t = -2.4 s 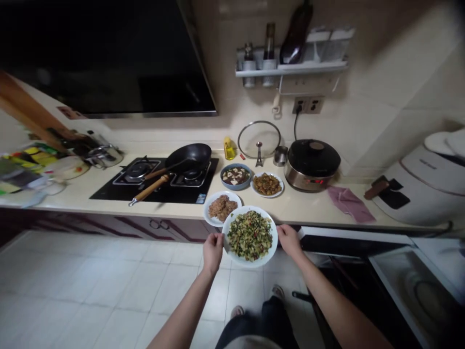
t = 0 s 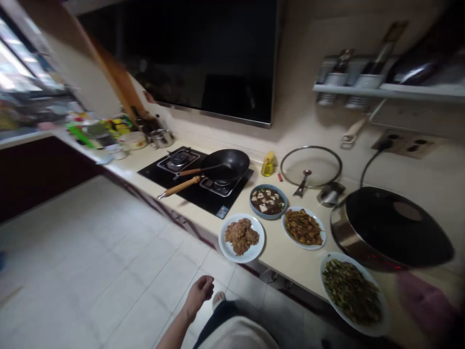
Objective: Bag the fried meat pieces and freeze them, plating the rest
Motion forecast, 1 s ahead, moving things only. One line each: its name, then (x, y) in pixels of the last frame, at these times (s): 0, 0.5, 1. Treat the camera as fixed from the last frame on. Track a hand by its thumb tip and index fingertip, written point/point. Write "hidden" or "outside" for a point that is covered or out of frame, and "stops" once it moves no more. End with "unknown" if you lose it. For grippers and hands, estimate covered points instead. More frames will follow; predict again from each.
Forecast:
left hand: (218, 277)/(213, 284) (285, 243)/(278, 247) (295, 228)/(289, 234)

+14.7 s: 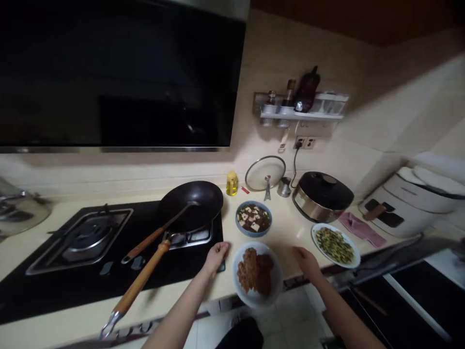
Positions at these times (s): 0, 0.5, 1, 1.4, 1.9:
blue bowl of tofu in dark sauce: (254, 218) (256, 212) (261, 210) (274, 210) (287, 215)
left hand: (229, 240)/(228, 247) (241, 216)/(239, 224) (245, 214)/(241, 222) (259, 212)/(252, 218) (279, 228)/(275, 239)
right hand: (293, 248)/(290, 251) (267, 212)/(266, 217) (271, 215)/(270, 219) (287, 218)/(285, 223) (297, 216)/(297, 218)

